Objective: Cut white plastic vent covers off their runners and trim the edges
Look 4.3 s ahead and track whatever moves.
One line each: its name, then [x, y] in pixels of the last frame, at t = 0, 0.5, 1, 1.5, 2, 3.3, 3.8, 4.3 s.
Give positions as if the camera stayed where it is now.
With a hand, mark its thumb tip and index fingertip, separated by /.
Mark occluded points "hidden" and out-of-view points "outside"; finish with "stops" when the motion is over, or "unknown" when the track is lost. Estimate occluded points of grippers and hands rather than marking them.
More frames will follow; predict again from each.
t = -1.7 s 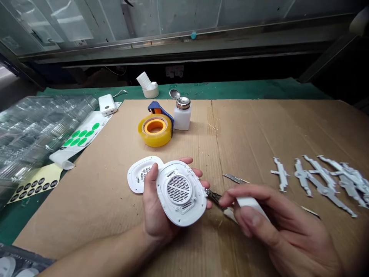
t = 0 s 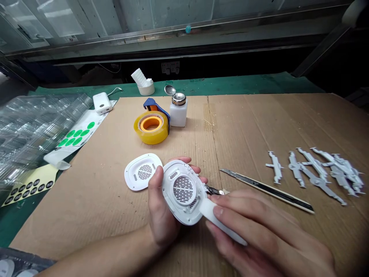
white sponge block: [220, 219] [193, 220] [193, 222] [203, 227] [229, 183] hidden hidden hidden
white plastic vent cover: [184, 192] [187, 194] [187, 194] [189, 196] [189, 196] [146, 172] [145, 192] [145, 192]
white plastic vent cover: [144, 171] [144, 171] [144, 171] [144, 171] [144, 171] [144, 171] [173, 187] [172, 187]
left hand: [164, 162]/[187, 162] [171, 168]/[189, 166] [170, 170]/[189, 167] [166, 169]/[194, 165] [166, 159]/[203, 160] [162, 186]/[156, 161] [155, 158]/[186, 142] [150, 160]/[185, 145]
right hand: [217, 218]/[207, 214] [200, 232]/[188, 224] [201, 226]/[193, 225] [214, 226]/[206, 226] [239, 191]/[235, 189] unknown

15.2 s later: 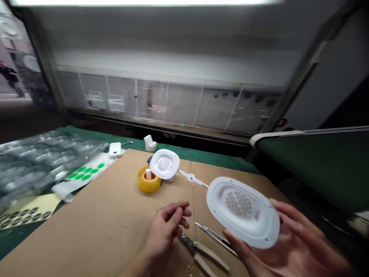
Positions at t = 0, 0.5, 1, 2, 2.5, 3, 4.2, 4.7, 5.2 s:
white plastic vent cover: [165, 164] [153, 169] [198, 188] [188, 185] [183, 183] [148, 185] [159, 187] [161, 187] [157, 186]
white vent cover with runner: [243, 210] [192, 239] outside [200, 271] [194, 264] [209, 235] [217, 249] [218, 248] [214, 243]
left hand: [185, 206]/[187, 203] [173, 197]/[171, 199] [205, 230]/[200, 235] unknown
right hand: [232, 225]/[279, 218] [199, 261]/[207, 225] [210, 235]/[206, 233] [317, 182]/[319, 181] [314, 189]/[308, 184] [217, 271]/[224, 216] outside/[207, 237] [243, 276]/[245, 232] [257, 234]/[252, 241]

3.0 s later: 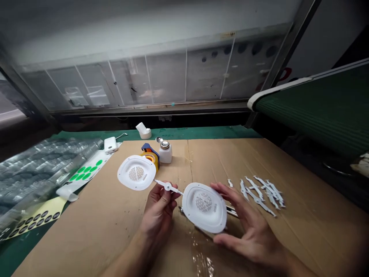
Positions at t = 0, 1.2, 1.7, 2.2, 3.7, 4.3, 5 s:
white plastic vent cover: [137, 172] [149, 172] [150, 172] [145, 172] [144, 176] [145, 175] [154, 194]
white vent cover with runner: [204, 207] [214, 217] [214, 216] [210, 212] [210, 207] [210, 210] [247, 214]
left hand: [173, 189]/[168, 184] [189, 195]/[181, 193] [185, 195]/[177, 190] [179, 193]/[172, 186] [177, 191]/[177, 191] [179, 191]/[177, 190] [165, 238]/[170, 198]
right hand: [215, 236]/[219, 186] [223, 241]/[203, 209] [238, 239]/[239, 198] [253, 197]/[248, 205] unknown

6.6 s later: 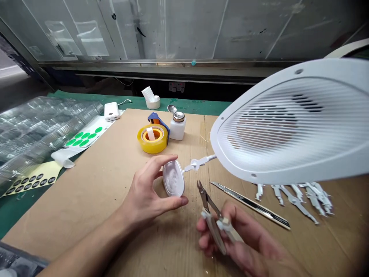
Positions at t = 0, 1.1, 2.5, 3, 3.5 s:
white plastic vent cover: [174, 178] [192, 195] [87, 258] [106, 236] [125, 215]
white vent cover with runner: [288, 123] [327, 210] [196, 228] [196, 228] [190, 191]
cutting pliers with beige handles: [214, 220] [210, 232] outside outside [321, 271]
left hand: [185, 199]/[177, 158] [197, 217]/[196, 174] [92, 270]/[114, 213] [151, 199]/[178, 191] [181, 201]/[213, 182]
right hand: [238, 243]/[217, 228] [224, 220]/[206, 242] outside outside outside/[282, 269]

